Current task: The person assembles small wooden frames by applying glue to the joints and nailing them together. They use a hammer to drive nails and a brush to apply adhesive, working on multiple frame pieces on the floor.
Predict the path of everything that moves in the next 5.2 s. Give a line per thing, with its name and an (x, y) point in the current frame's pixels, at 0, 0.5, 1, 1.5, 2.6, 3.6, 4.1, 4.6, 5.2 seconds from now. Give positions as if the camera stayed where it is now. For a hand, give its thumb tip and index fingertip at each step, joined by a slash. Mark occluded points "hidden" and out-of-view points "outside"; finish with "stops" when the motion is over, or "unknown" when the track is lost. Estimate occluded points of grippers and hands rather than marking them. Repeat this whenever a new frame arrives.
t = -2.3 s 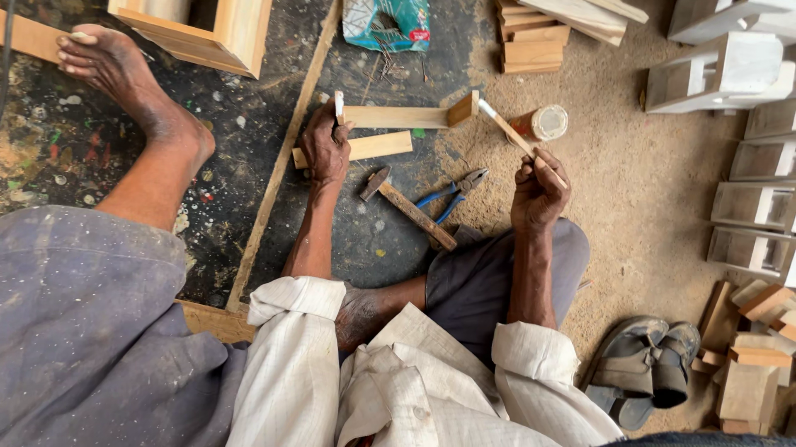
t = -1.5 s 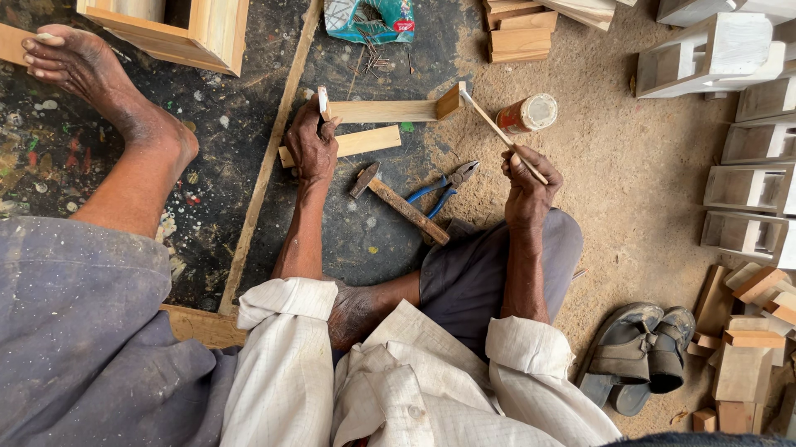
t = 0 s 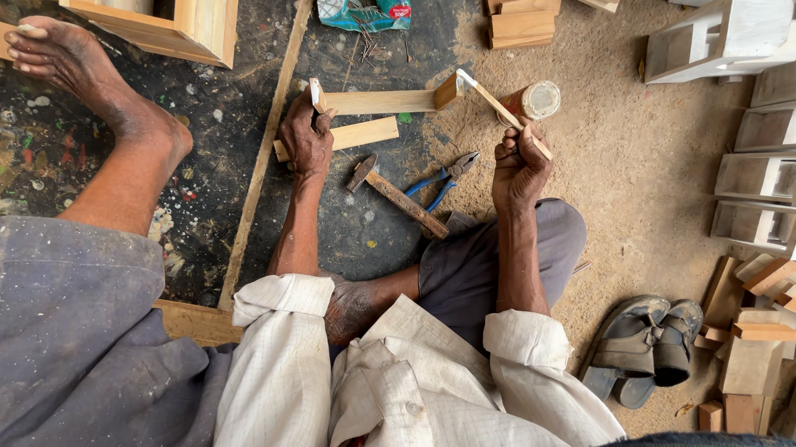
thin wooden glue stick: (505, 114) (513, 118) (513, 127) (514, 127) (571, 98) (546, 106) stops
U-shaped wooden frame: (383, 102) (381, 101) (381, 102) (381, 101) (375, 103) (370, 101) (350, 99) (345, 105) (354, 104)
wooden-handled hammer: (398, 199) (398, 199) (398, 199) (398, 199) (398, 199) (398, 199) (391, 201) (430, 186) (450, 157)
left hand: (328, 105)/(313, 83) (326, 109)/(314, 87) (326, 108)/(313, 87) (325, 109)/(311, 89) (319, 113)/(313, 102) (322, 110)/(310, 98) (382, 121)/(382, 85) (394, 116)/(401, 90) (400, 119)/(404, 95)
right hand: (530, 131)/(524, 121) (534, 139)/(531, 128) (536, 143)/(531, 132) (537, 146)/(531, 136) (592, 146)/(581, 126) (571, 157)/(574, 153) (381, 207)/(393, 176) (412, 202)/(425, 181) (428, 165)/(456, 142)

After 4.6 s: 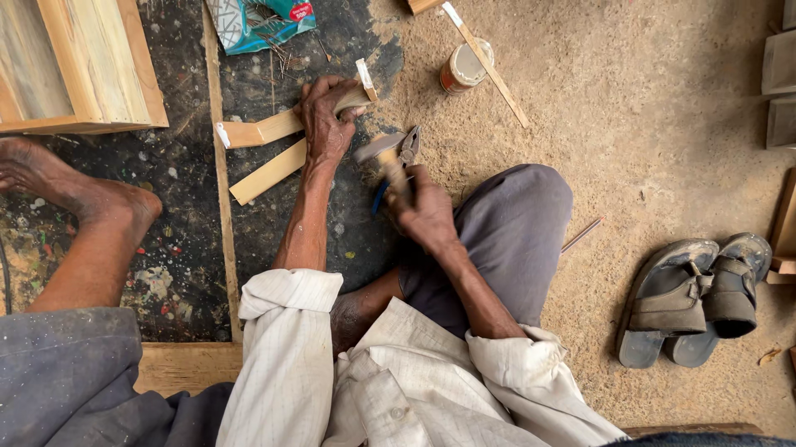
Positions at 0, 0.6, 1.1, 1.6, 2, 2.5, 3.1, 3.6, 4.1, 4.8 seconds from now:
U-shaped wooden frame: (296, 119) (295, 121) (293, 120) (291, 121) (281, 130) (293, 139) (293, 139) (293, 139) (293, 139) (291, 119)
flat pale wooden slat: (284, 165) (284, 165) (284, 165) (284, 165) (284, 165) (299, 162) (283, 107) (291, 102) (290, 106) (297, 103)
wooden-handled hammer: (398, 180) (413, 143) (405, 145) (412, 147) (414, 152) (411, 155) (405, 157) (404, 161) (408, 172) (408, 172)
left hand: (357, 110)/(355, 82) (364, 111)/(359, 86) (361, 112)/(359, 86) (364, 110)/(362, 83) (355, 120)/(340, 88) (310, 161)/(313, 138) (291, 103)/(294, 78) (294, 107)/(297, 81) (363, 99)/(342, 46) (358, 103)/(340, 64)
right hand: (389, 198)/(401, 171) (397, 155)/(424, 120) (391, 156)/(419, 122) (396, 154)/(424, 121) (405, 157)/(431, 119) (400, 163)/(422, 119) (390, 164)/(414, 123) (385, 166)/(410, 123) (375, 107)/(384, 58) (361, 100)/(343, 70)

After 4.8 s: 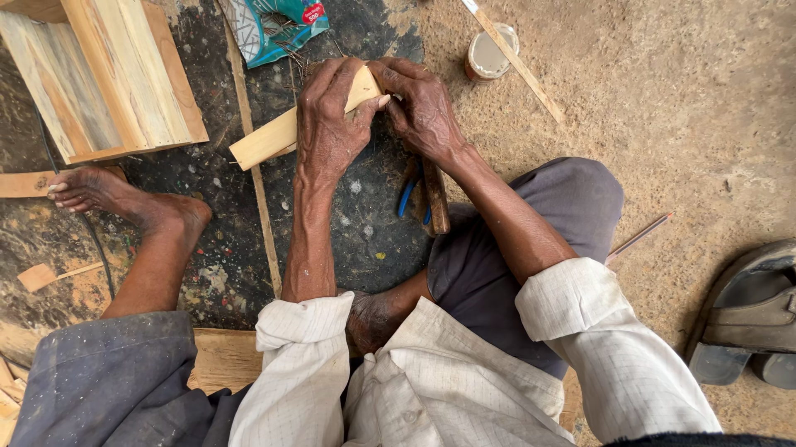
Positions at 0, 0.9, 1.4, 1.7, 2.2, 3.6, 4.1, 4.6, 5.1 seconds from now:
left hand: (382, 100)/(360, 61) (384, 98)/(366, 59) (397, 93)/(381, 56) (397, 91)/(383, 54) (399, 91)/(377, 51) (398, 82)/(387, 49) unknown
right hand: (385, 97)/(363, 68) (409, 103)/(382, 72) (406, 87)/(386, 63) (413, 86)/(390, 62) (407, 89)/(386, 66) (417, 85)/(409, 48) (418, 107)/(427, 56) (384, 76)/(397, 65) (373, 82)/(380, 69)

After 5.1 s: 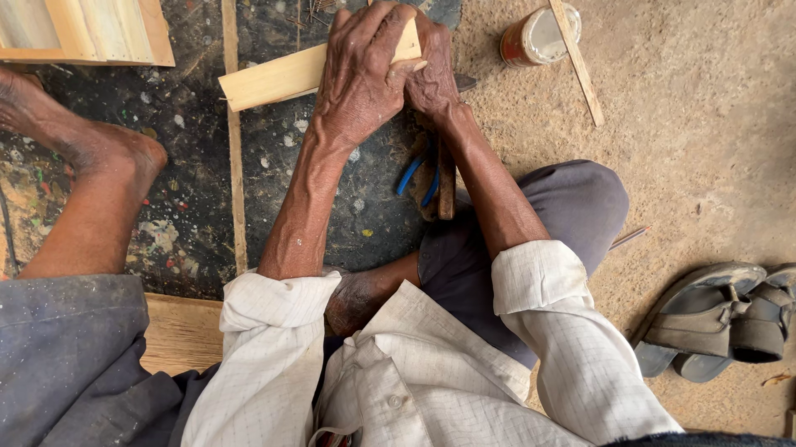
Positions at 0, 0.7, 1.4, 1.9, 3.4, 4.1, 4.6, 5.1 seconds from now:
U-shaped wooden frame: (308, 92) (301, 94) (317, 87) (308, 90) (307, 85) (331, 73) (346, 65) (344, 66)
flat pale wooden slat: (320, 66) (316, 67) (327, 60) (323, 64) (325, 55) (344, 41) (356, 32) (353, 33)
wooden-handled hammer: (446, 151) (446, 151) (446, 151) (446, 151) (451, 133) (490, 132) (484, 111) (464, 97)
left hand: (420, 60)/(408, 8) (413, 60)/(408, 0) (418, 55)/(416, 11) (414, 55)/(413, 14) (410, 40)/outside unknown
right hand: (380, 38)/(389, 23) (374, 46)/(390, 32) (400, 38)/(402, 19) (396, 35)/(399, 25) (444, 131)/(471, 70) (495, 147)/(533, 103) (502, 127)/(524, 81) (495, 116)/(501, 71)

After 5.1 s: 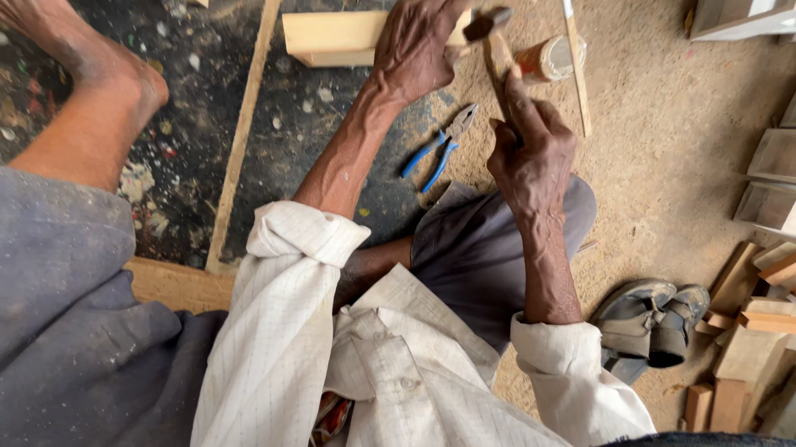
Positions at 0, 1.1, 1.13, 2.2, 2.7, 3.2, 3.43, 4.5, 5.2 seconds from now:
wooden-handled hammer: (507, 81) (506, 78) (509, 77) (519, 75) (510, 78) (508, 78) (507, 78) (506, 99) (433, 164)
left hand: (448, 42)/outside (446, 53)/(457, 6) (444, 53)/(456, 5) (442, 52)/outside (440, 49)/outside (442, 53)/outside (430, 52)/outside (447, 51)/outside (317, 56)/(292, 3)
right hand: (503, 119)/(520, 78) (507, 120)/(518, 78) (507, 121)/(517, 77) (506, 115)/(517, 76) (501, 117)/(512, 77) (499, 116)/(507, 73) (502, 121)/(509, 75) (489, 139)/(514, 100) (367, 80)/(377, 15)

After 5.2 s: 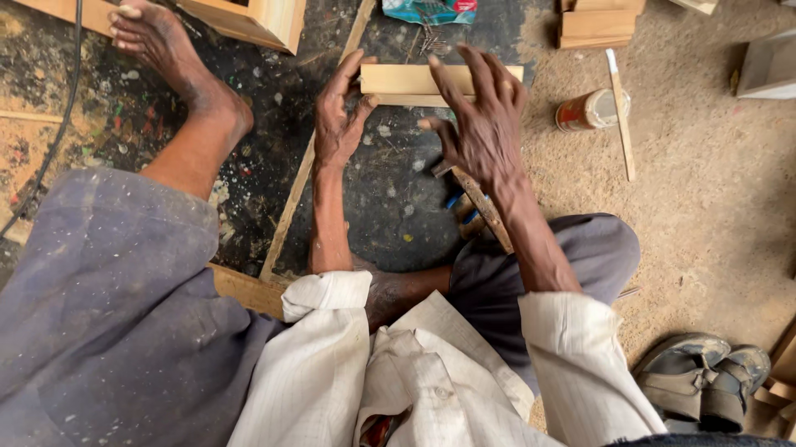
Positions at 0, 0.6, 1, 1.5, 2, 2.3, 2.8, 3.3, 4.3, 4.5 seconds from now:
flat pale wooden slat: (442, 79) (452, 83) (454, 78) (460, 76) (465, 74) (467, 73) (463, 70) (445, 71) (450, 122) (451, 120)
left hand: (381, 98)/(364, 54) (382, 96)/(373, 62) (388, 97)/(374, 55) (391, 85)/(379, 52) (393, 81)/(382, 49) (390, 76)/(384, 46) (388, 87)/(364, 50) (352, 84)/(345, 70) (371, 130)/(373, 109) (370, 128)/(373, 108)
right hand: (423, 120)/(438, 66) (419, 94)/(425, 58) (424, 88)/(428, 55) (426, 88)/(431, 54) (429, 87)/(437, 51) (442, 85)/(437, 46) (436, 84)/(433, 44) (532, 83)/(534, 72) (516, 132)/(526, 115) (516, 131)/(522, 113)

